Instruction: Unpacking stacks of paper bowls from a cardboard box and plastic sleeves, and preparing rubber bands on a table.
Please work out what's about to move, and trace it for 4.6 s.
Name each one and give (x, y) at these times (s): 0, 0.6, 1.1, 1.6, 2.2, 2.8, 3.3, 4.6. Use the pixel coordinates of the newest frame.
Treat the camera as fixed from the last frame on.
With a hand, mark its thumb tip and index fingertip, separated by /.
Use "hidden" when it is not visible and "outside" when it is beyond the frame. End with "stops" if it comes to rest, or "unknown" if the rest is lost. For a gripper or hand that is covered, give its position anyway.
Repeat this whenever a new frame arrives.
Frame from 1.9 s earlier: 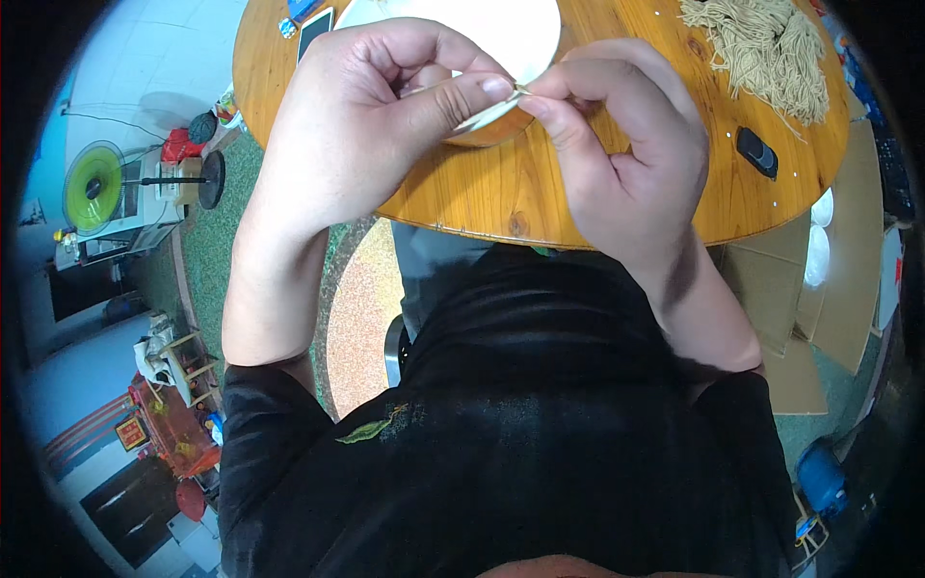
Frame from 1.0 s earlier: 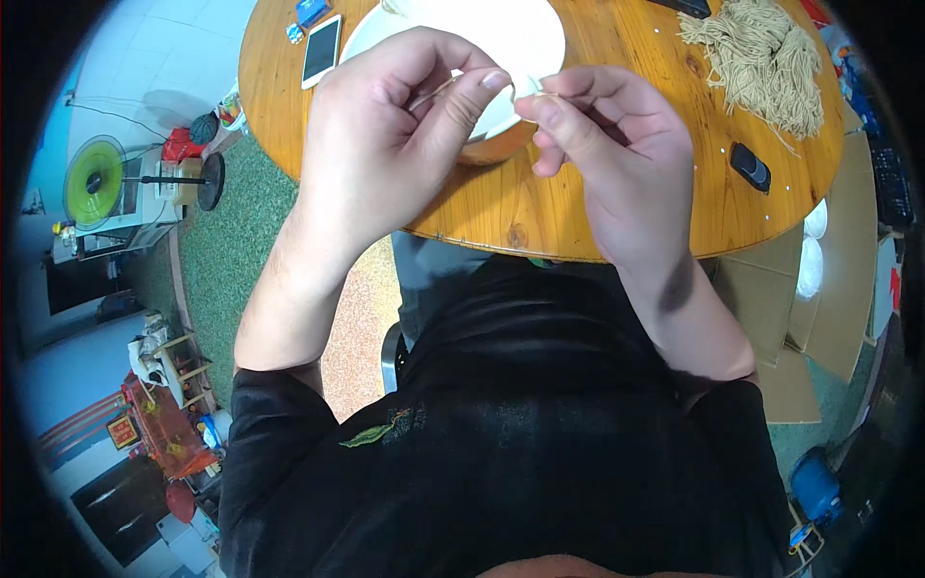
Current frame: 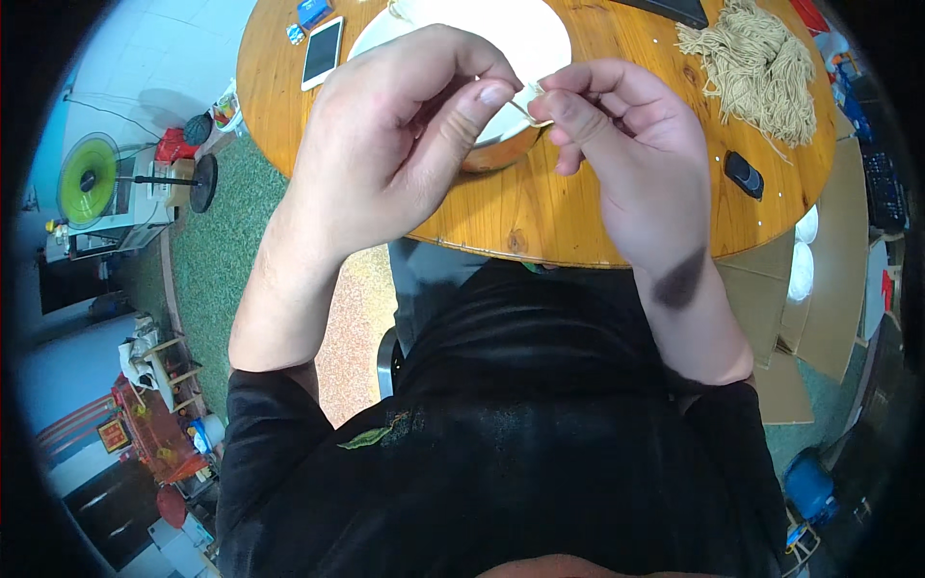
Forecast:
piece of beige twine: (526, 114) (532, 101) (531, 106) (570, 81) (624, 101) (630, 118) (614, 125) (619, 125)
left hand: (494, 101)/(492, 87) (495, 104)/(494, 92) (504, 94)/(507, 54) (569, 28)/outside (577, 142)/(593, 112) (598, 147)/(617, 122) (588, 138)/(599, 107) (562, 131)/(594, 93)
right hand: (547, 99)/(540, 88) (541, 113)/(533, 92) (549, 99)/(536, 86) (570, 113)/(551, 107) (640, 118)/(606, 109) (629, 145)/(612, 131) (622, 142)/(627, 124) (630, 140)/(643, 130)

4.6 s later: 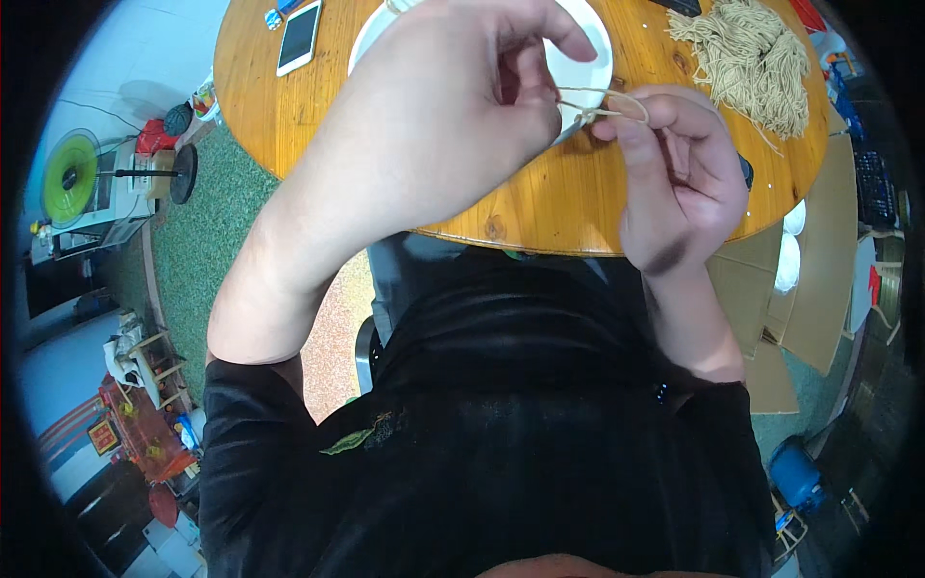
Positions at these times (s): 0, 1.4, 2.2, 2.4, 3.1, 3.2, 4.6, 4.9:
orange paper bowl with white inside: (556, 69) outside outside outside stops
piece of beige twine: (604, 104) outside outside outside outside stops
left hand: (542, 109)/(577, 70) (519, 56)/outside (501, 130)/(480, 92) (500, 131)/(476, 95) (497, 129)/(473, 99) (498, 129)/(475, 100) (489, 119)/(463, 95) (471, 96)/(444, 73)
right hand: (615, 120)/(630, 109) (531, 28)/outside outside unknown

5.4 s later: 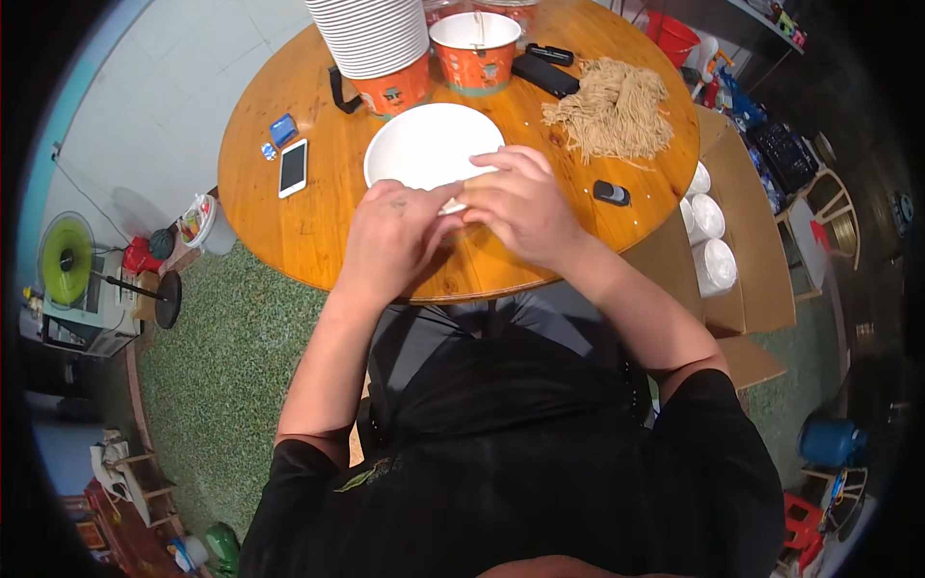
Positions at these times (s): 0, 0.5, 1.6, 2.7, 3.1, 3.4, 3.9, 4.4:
orange paper bowl with white inside: (434, 156) (413, 156) (413, 162) (413, 162) (413, 162) (413, 162) (408, 178) (416, 171)
piece of beige twine: hidden hidden (487, 234) (531, 240) (534, 235) (473, 250) (468, 227) (458, 217)
left hand: (457, 224)/(452, 200) (417, 207)/(417, 192) (460, 286)/(412, 231) (454, 272)/(441, 269) (460, 278)/(445, 277) (380, 202)/(354, 167) (406, 204)/(391, 188) (443, 217)/(416, 191)
right hand: (476, 213)/(474, 197) (622, 146)/(610, 140) (469, 230)/(459, 232) (457, 282)/(451, 270) (465, 283)/(461, 275) (481, 258)/(484, 254) (474, 231)/(473, 224) (467, 231)/(469, 222)

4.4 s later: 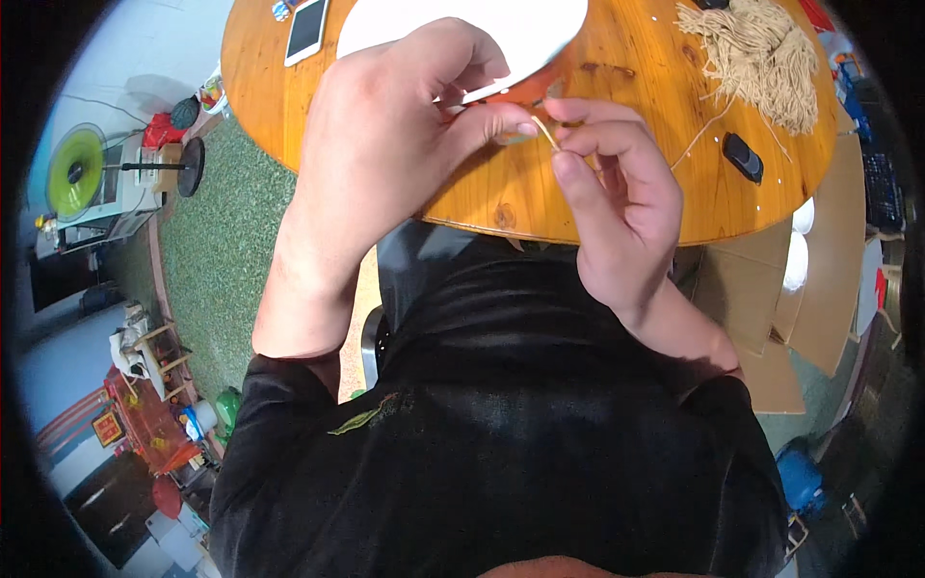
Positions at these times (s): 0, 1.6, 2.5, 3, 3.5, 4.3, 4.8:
orange paper bowl with white inside: (484, 43) (527, 70) (531, 53) stops
piece of beige twine: (546, 134) (548, 125) (565, 123) (584, 142) (578, 144) (568, 123) (576, 118)
left hand: (519, 127)/(478, 76) (501, 72)/(540, 44) (507, 80)/(492, 75) (569, 110)/(555, 100) (539, 132)/(547, 109) (550, 138)/(560, 73) (543, 126)/(566, 66)
right hand: (556, 162)/(563, 149) (552, 141)/(560, 137) (578, 149)/(591, 141) (579, 144)/(593, 136) (601, 149)/(611, 140) (603, 90)/(604, 60) (569, 172)/(594, 146)

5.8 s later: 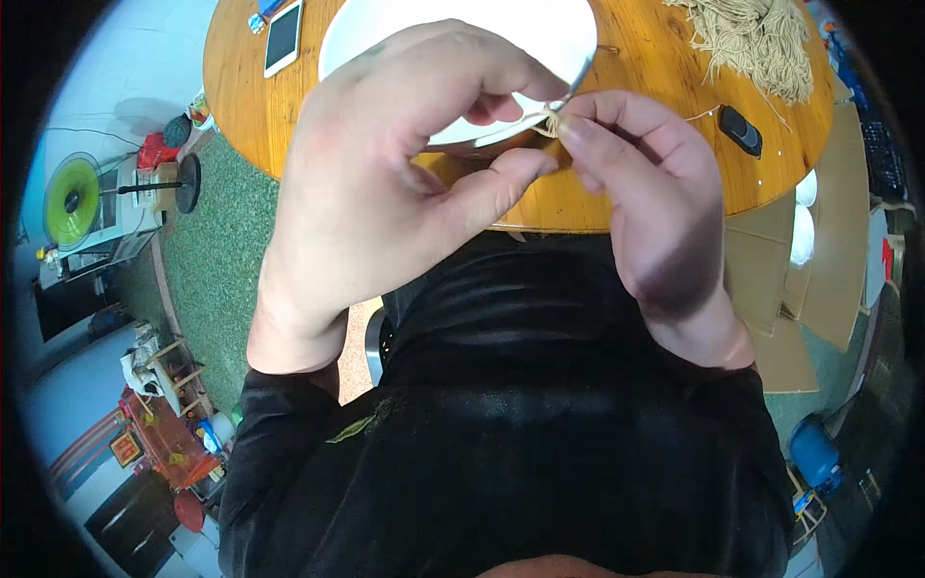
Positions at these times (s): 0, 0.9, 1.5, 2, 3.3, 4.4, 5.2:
piece of beige twine: (551, 124) (540, 117) (523, 123) (512, 114) (572, 112) (568, 150) (603, 124)
left hand: (531, 158)/(540, 88) (519, 126)/(512, 116) (454, 135)/(454, 130) (508, 192)/(503, 178) (515, 130)/(520, 104) (533, 170)/(531, 132) (569, 153)/(567, 112)
right hand: (574, 132)/(556, 116) (581, 121)/(574, 78) (589, 101)/(594, 92) (545, 82)/(544, 73) (542, 186)/(554, 184) (590, 159)/(578, 140) (602, 151)/(589, 134)

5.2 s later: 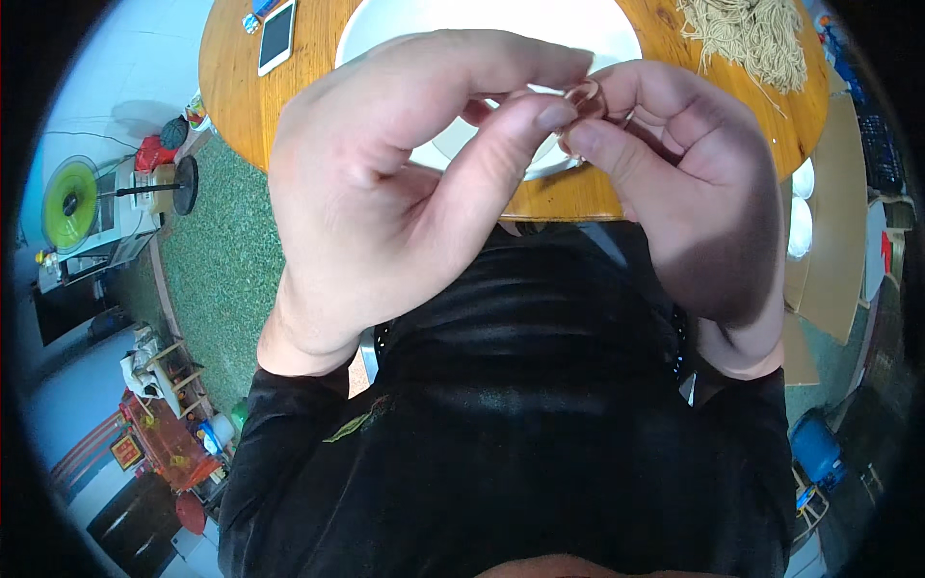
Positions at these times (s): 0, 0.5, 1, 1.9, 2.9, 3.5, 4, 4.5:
piece of beige twine: (581, 98) (584, 99) (579, 102) (581, 114) (588, 131) (610, 141) (605, 140) (602, 144)
left hand: (546, 128)/(542, 86) (529, 136)/(548, 115) (524, 143)/(548, 129) (539, 163)/(539, 128) (525, 149)/(522, 132) (535, 168)/(539, 145) (540, 157)/(538, 138) (549, 154)/(557, 140)
right hand: (583, 127)/(569, 111) (598, 120)/(582, 113) (600, 125)/(584, 104) (585, 138)/(590, 102) (585, 150)/(593, 98) (572, 146)/(591, 95) (596, 132)/(607, 84) (603, 129)/(609, 75)

